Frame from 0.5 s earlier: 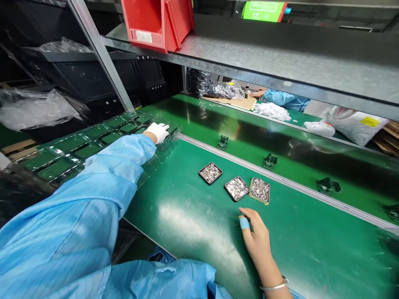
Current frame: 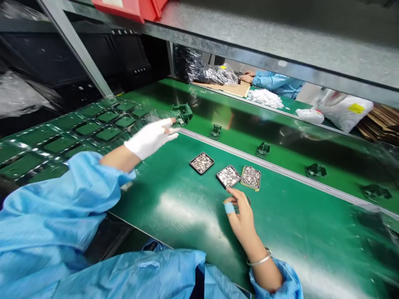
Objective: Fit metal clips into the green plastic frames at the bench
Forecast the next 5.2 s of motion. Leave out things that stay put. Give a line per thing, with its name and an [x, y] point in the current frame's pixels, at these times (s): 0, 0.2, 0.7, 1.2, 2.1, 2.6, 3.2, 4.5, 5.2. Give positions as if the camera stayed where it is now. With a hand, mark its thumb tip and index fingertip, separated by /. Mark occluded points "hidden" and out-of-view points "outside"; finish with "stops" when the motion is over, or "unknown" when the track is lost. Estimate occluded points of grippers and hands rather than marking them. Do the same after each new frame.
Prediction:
green plastic frame: [182, 114] [221, 183] [213, 210] stops
left hand: [174, 129]/[177, 118] [206, 197]/[215, 179] [202, 189]/[205, 193] [204, 161]/[201, 162] [198, 161]/[199, 159] [197, 159]/[195, 161] [198, 158]/[196, 159] [199, 156]/[198, 160] [210, 193]/[205, 197]
right hand: [228, 203]/[226, 189] [217, 206]/[232, 180] [229, 211]/[217, 206] [232, 211]/[219, 196] [229, 208]/[219, 196] [228, 209]/[219, 197] [228, 209]/[219, 197] [227, 203]/[221, 196] [215, 197]/[214, 197]

